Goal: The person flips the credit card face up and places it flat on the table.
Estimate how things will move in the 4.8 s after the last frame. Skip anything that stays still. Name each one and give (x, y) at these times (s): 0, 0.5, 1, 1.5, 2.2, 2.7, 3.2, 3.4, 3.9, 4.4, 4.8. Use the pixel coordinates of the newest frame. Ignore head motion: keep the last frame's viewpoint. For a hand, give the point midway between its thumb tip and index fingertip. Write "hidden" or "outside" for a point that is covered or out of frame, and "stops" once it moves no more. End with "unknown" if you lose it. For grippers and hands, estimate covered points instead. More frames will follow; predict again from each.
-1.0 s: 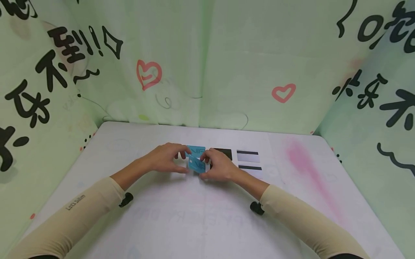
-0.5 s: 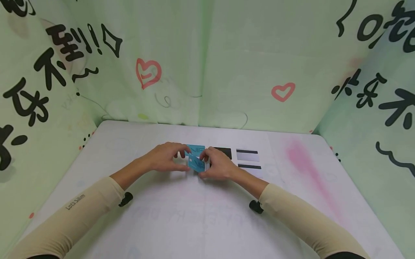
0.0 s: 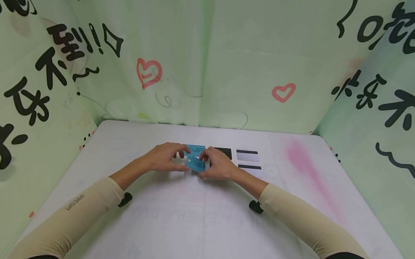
left hand: (195, 161) (193, 161) (191, 161) (189, 164) (189, 166) (189, 166) (189, 166) (189, 166) (191, 163) (205, 155) (212, 151)
right hand: (205, 166) (205, 166) (205, 165) (205, 165) (205, 166) (205, 166) (205, 166) (206, 164) (213, 159) (223, 156) (230, 153)

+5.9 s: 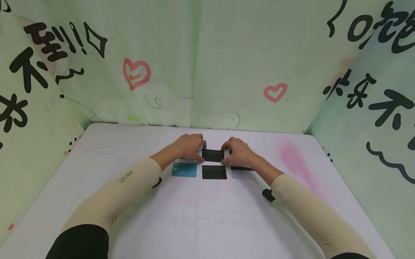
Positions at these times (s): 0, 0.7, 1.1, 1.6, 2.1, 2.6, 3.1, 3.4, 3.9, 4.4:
black chip card: (213, 155) (213, 156) (213, 156) (214, 156) (214, 156) (215, 156) (214, 155) (215, 154) (219, 154) (224, 153)
right hand: (227, 156) (227, 156) (227, 156) (226, 156) (226, 155) (226, 154) (227, 151) (227, 149) (230, 147) (234, 147)

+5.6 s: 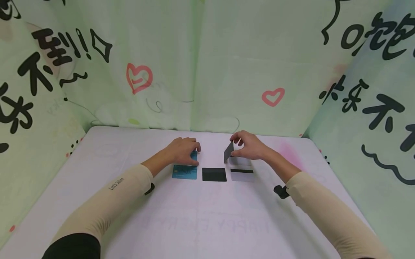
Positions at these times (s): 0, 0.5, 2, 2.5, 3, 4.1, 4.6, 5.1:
black chip card: (228, 152) (227, 152) (222, 150) (221, 150) (219, 151) (216, 151) (214, 154) (212, 157)
left hand: (205, 157) (205, 156) (209, 154) (212, 152) (218, 148) (214, 149) (210, 153) (209, 156)
right hand: (236, 147) (232, 150) (227, 155) (226, 156) (226, 156) stops

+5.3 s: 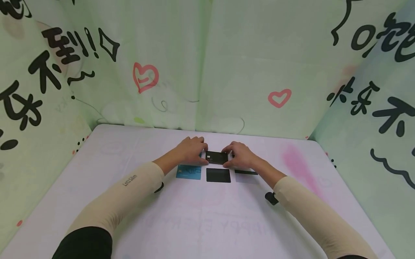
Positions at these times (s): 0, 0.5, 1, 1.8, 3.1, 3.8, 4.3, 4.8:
left hand: (213, 157) (213, 157) (214, 155) (218, 171) (216, 174) stops
right hand: (228, 158) (228, 159) (228, 158) (229, 170) (232, 175) stops

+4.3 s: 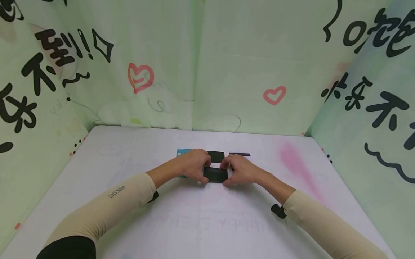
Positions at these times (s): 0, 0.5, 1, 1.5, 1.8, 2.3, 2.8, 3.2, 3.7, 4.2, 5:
black VIP card: (215, 175) (215, 174) (217, 172) (221, 170) (225, 170) (232, 169) (235, 167) (231, 165) (228, 164) stops
left hand: (213, 173) (213, 172) (214, 170) (216, 169) (214, 169) (215, 170) (212, 169) (210, 169) (208, 168) (206, 168) (212, 166)
right hand: (228, 175) (227, 174) (229, 171) (232, 169) (236, 169) (242, 165) (243, 160) (237, 158) (231, 161) (229, 166) (228, 171)

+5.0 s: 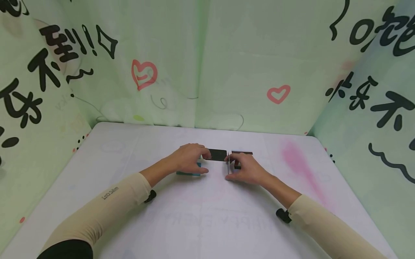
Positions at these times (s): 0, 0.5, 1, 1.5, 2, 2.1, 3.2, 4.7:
black VIP card: (228, 165) (228, 164) (227, 164) (225, 164) (221, 165) (221, 165) (217, 170) (217, 170)
left hand: (214, 164) (224, 162) (228, 160) (227, 159) (219, 161) (218, 161) (212, 169) (213, 169)

